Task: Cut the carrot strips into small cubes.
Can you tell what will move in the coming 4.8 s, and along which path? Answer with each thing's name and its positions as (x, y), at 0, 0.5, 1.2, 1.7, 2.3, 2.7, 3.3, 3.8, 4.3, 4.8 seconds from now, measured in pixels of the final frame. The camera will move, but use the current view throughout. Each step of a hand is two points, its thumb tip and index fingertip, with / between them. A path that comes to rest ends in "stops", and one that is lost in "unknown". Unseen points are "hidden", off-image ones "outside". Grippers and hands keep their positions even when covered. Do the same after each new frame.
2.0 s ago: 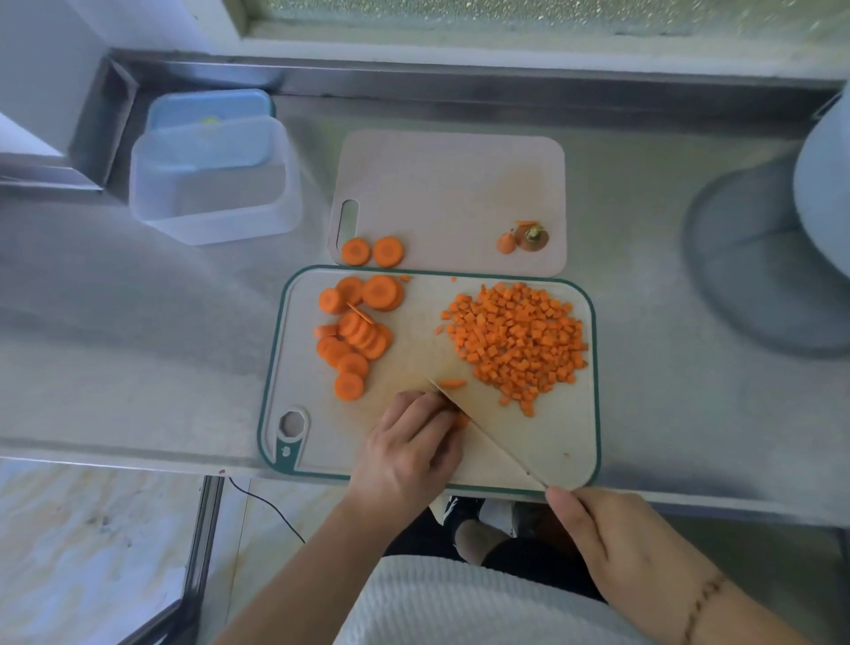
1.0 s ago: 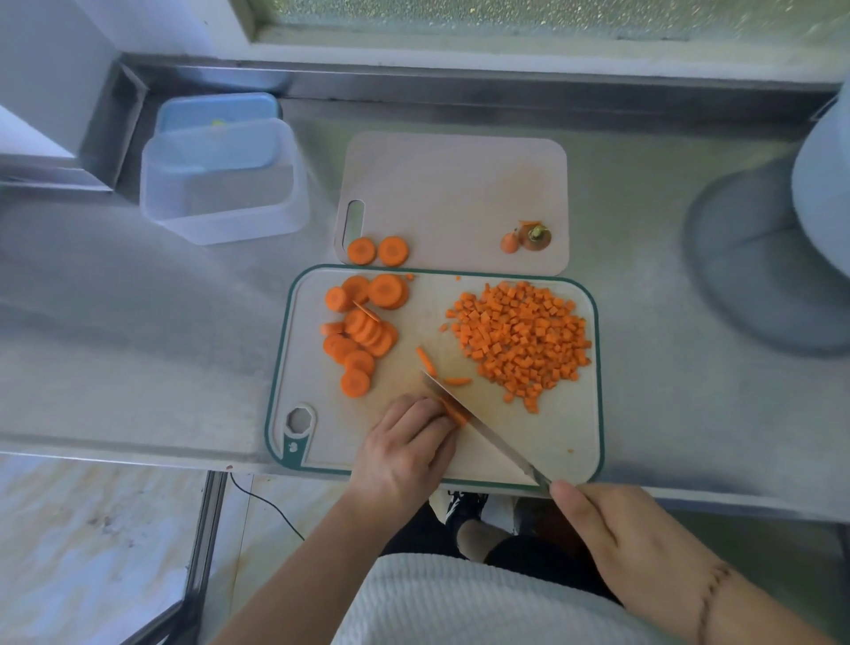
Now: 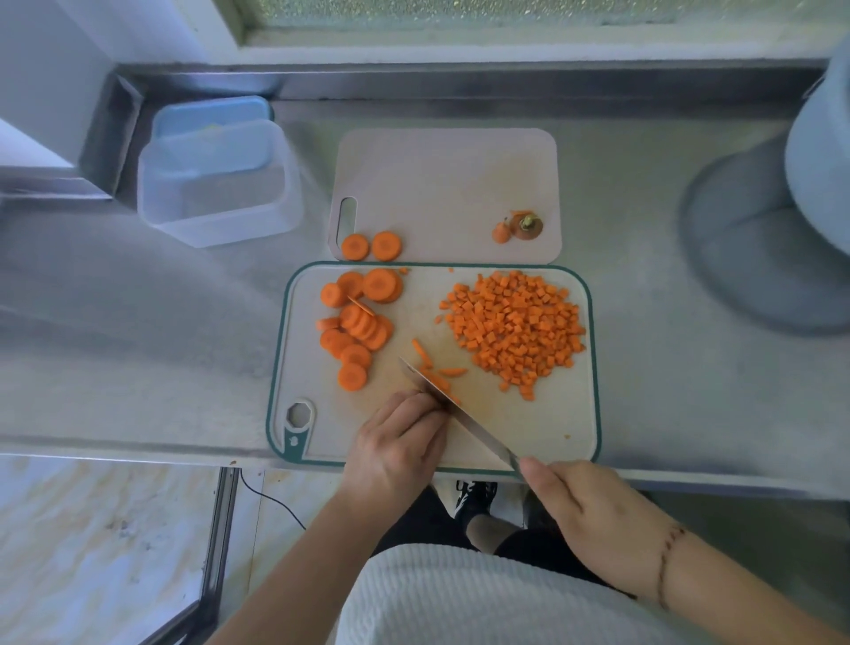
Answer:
steel cleaver with black handle: (465, 418) (536, 425) (530, 416) (528, 414) (539, 400) (533, 401) (529, 403) (511, 416) (482, 399) (494, 395)
bunch of cut carrot strips: (438, 386) (434, 385) (436, 387) (445, 395) (437, 391) (437, 393) (443, 400) (454, 408) stops
left hand: (440, 416)/(442, 415) (402, 343)/(419, 350) (411, 366)/(426, 362) (452, 382)/(447, 366) (420, 357)/(427, 361) (407, 376)/(431, 378) (419, 402)/(429, 402) (440, 412)/(445, 394) (453, 433)/(438, 395) (446, 405)/(445, 392)
right hand: (524, 456)/(564, 509) (601, 475)/(632, 532) (595, 468)/(628, 534) (590, 468)/(623, 531) (598, 454)/(629, 523) (589, 455)/(622, 522) (587, 456)/(618, 526) (570, 476)/(586, 535) (523, 460)/(536, 519) (538, 456)/(548, 509)

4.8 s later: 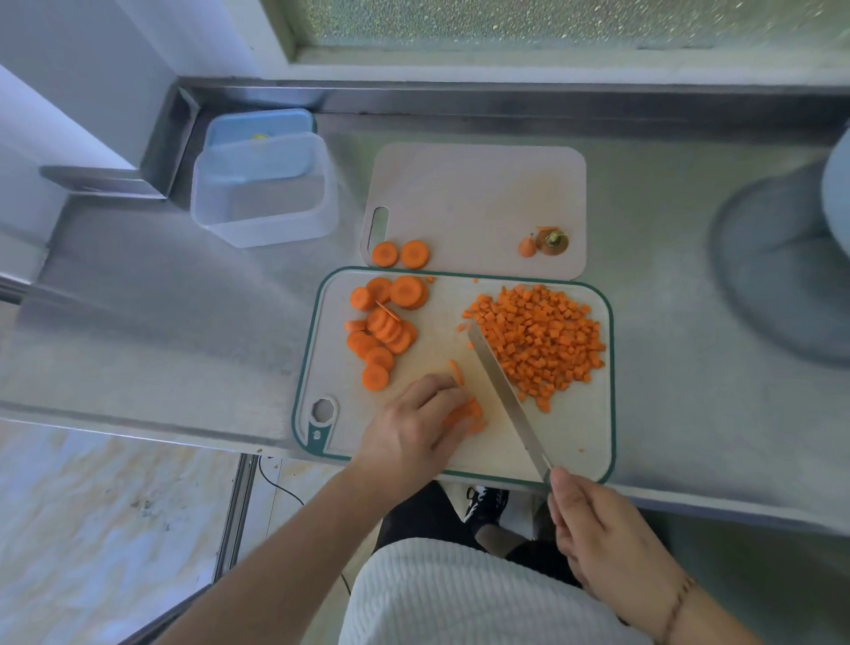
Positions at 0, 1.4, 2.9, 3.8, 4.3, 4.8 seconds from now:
steel cleaver with black handle: (511, 404) (497, 409) (509, 434) (493, 413) (473, 413) (492, 447)
bunch of cut carrot strips: (466, 414) (477, 412) (473, 403) (470, 403) (474, 395) (477, 406)
left hand: (464, 411)/(463, 399) (483, 427)/(467, 406) (476, 418)/(478, 411) (469, 421)/(469, 419) (466, 420)/(466, 420) (456, 425)/(461, 421)
right hand: (551, 466)/(558, 519) (549, 463)/(563, 515) (585, 487)/(555, 514) (554, 459)/(573, 517) (532, 456)/(543, 510) (559, 492)/(543, 533)

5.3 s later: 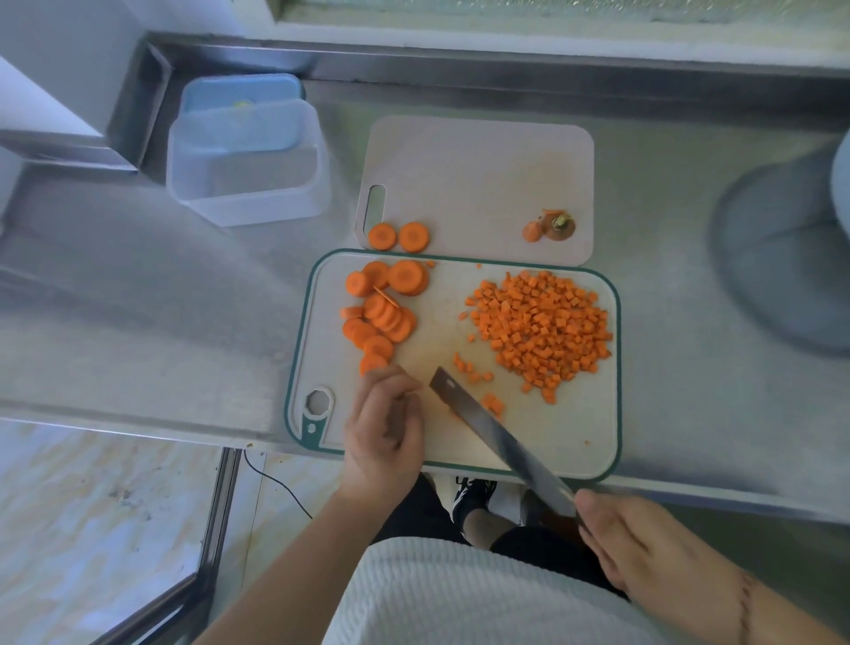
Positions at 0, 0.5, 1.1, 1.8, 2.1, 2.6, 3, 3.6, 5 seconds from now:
steel cleaver with black handle: (502, 440) (538, 385) (581, 395) (522, 398) (526, 403) (521, 395) (533, 386) (519, 378) (508, 436)
bunch of cut carrot strips: (478, 391) (530, 347) hidden hidden hidden hidden hidden hidden hidden
thick round carrot slice: (406, 275) (406, 275) (406, 275) (406, 275) (413, 276) (414, 284) (417, 317) (454, 397) (465, 403)
left hand: (407, 393)/(416, 384) (418, 397)/(426, 379) (480, 358)/(504, 350) (471, 308)/(489, 312) (408, 276)/(425, 266) (414, 284)/(430, 255) (416, 328)/(430, 303) (458, 404)/(456, 391) (463, 409)/(466, 405)
right hand: (569, 490)/(594, 547) (596, 415)/(610, 479) (649, 472)/(642, 465) (542, 469)/(579, 465) (566, 508)/(592, 496) (550, 455)/(594, 501) (559, 445)/(591, 520) (570, 422)/(593, 485) (571, 485)/(560, 539)

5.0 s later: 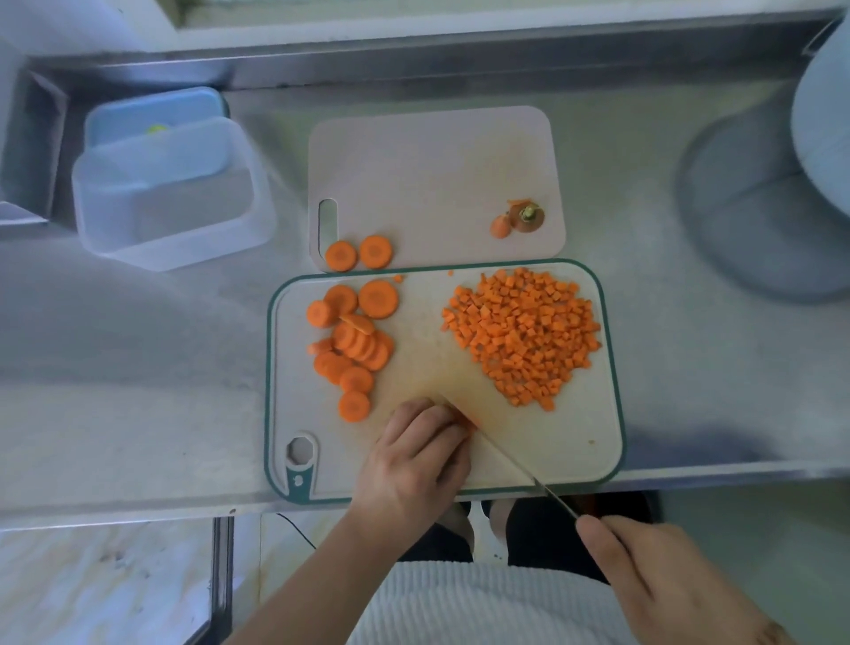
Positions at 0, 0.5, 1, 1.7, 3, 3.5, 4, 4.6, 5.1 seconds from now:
steel cleaver with black handle: (511, 460) (499, 447) (487, 449) (499, 450) (525, 477) (521, 470) (516, 459) (513, 465) (606, 449)
thick round carrot slice: (458, 422) (457, 424) (449, 411) (455, 415) (463, 424) (460, 417) (462, 412) (452, 403) (450, 416)
left hand: (458, 430)/(460, 425) (450, 431)/(451, 426) (449, 433)/(451, 428) (443, 423)/(445, 423) (440, 417)/(454, 408) (446, 416)/(453, 412) (476, 359)/(498, 340) (448, 388)/(464, 380) (433, 427)/(456, 400)
right hand: (589, 512)/(583, 562) (592, 505)/(577, 552) (577, 502)/(565, 559) (617, 534)/(605, 568) (636, 587)/(599, 514) (610, 552)/(604, 510) (617, 557)/(598, 507) (585, 508)/(627, 527) (680, 507)/(686, 547)

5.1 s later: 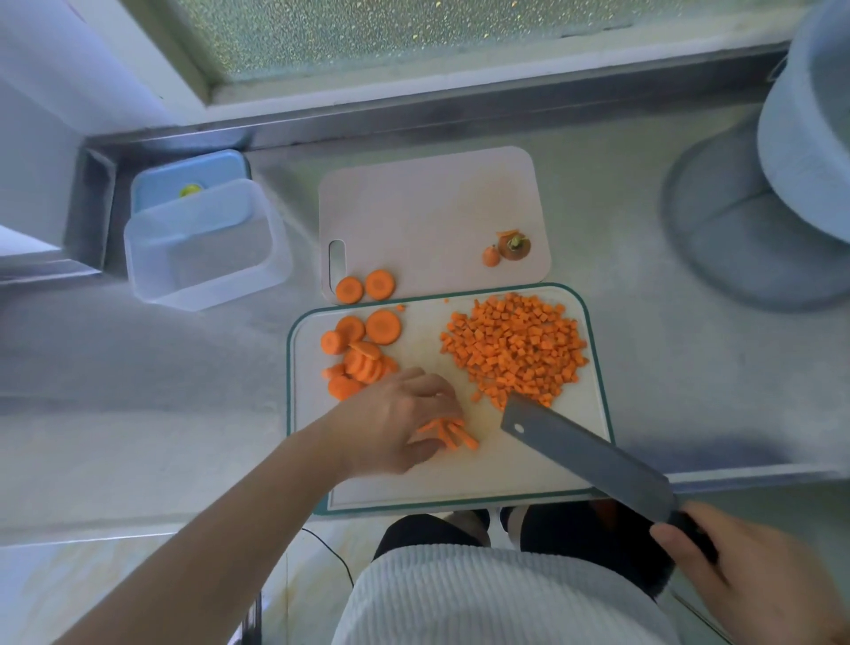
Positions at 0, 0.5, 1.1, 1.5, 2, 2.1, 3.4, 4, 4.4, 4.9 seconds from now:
steel cleaver with black handle: (592, 457) (501, 448) (487, 432) (504, 421) (492, 434) (487, 437) (491, 450) (492, 454) (477, 431) (465, 441)
thick round carrot slice: (452, 431) (463, 429) (454, 428) (452, 423) (452, 421) (452, 422) (470, 415) stops
left hand: (436, 441)/(456, 416) (455, 441)/(454, 419) (451, 438)/(451, 430) (456, 427)/(453, 426) (452, 436)/(454, 423) (450, 434)/(453, 424) (465, 432)/(465, 432) (460, 435)/(459, 435) (450, 436)/(450, 436) (452, 436)/(452, 436)
right hand: (655, 508)/(671, 548) (554, 510)/(566, 563) (540, 495)/(555, 540) (552, 483)/(563, 534) (540, 498)/(549, 543) (537, 497)/(546, 543) (574, 519)/(548, 539) (567, 515)/(557, 539) (543, 475)/(549, 533) (528, 500)/(515, 527)

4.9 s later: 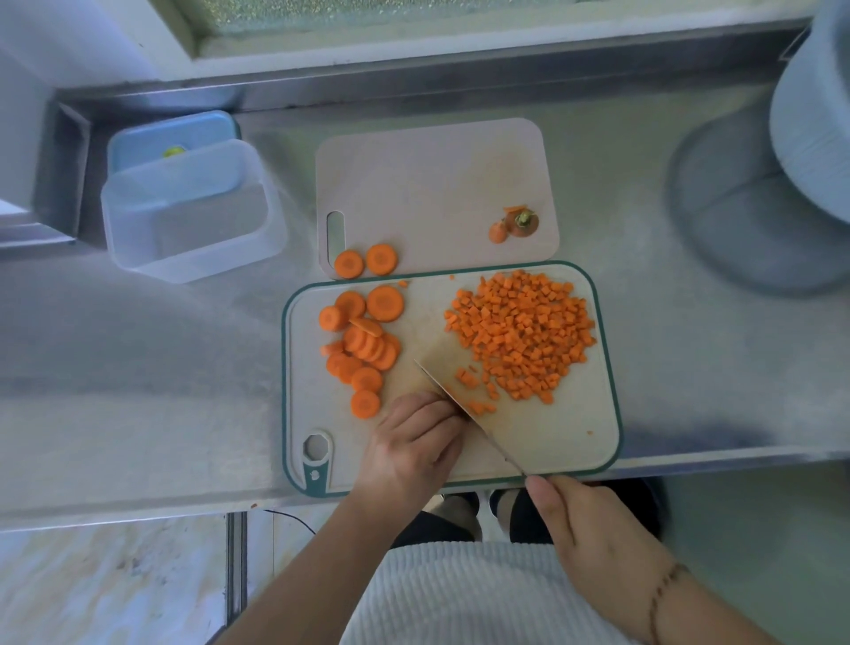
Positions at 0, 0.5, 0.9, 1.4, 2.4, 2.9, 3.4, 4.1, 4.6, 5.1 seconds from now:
steel cleaver with black handle: (473, 420) (476, 443) (519, 392) (528, 398) (528, 406) (516, 396) (499, 404) (493, 406) (475, 407) (487, 434)
thick round carrot slice: (474, 394) (474, 393) (510, 355) hidden hidden hidden hidden hidden hidden hidden
thick round carrot slice: (385, 303) (385, 303) (385, 303) (385, 303) (396, 304) (417, 333) (466, 408) (463, 407) (457, 393) (456, 395)
left hand: (457, 416)/(457, 416) (390, 406)/(404, 398) (445, 408)/(448, 413) (473, 371)/(453, 372) (407, 308)/(406, 292) (429, 340)/(414, 306) (475, 414)/(470, 406) (468, 414)/(463, 413) (468, 416)/(468, 411) (458, 422)/(460, 418)
right hand: (543, 479)/(523, 508) (547, 494)/(562, 549) (582, 434)/(606, 489) (572, 441)/(619, 463) (587, 450)/(617, 467) (586, 455)/(590, 506) (565, 451)/(590, 506) (564, 444)/(588, 509) (545, 458)/(547, 511) (561, 484)/(541, 517)

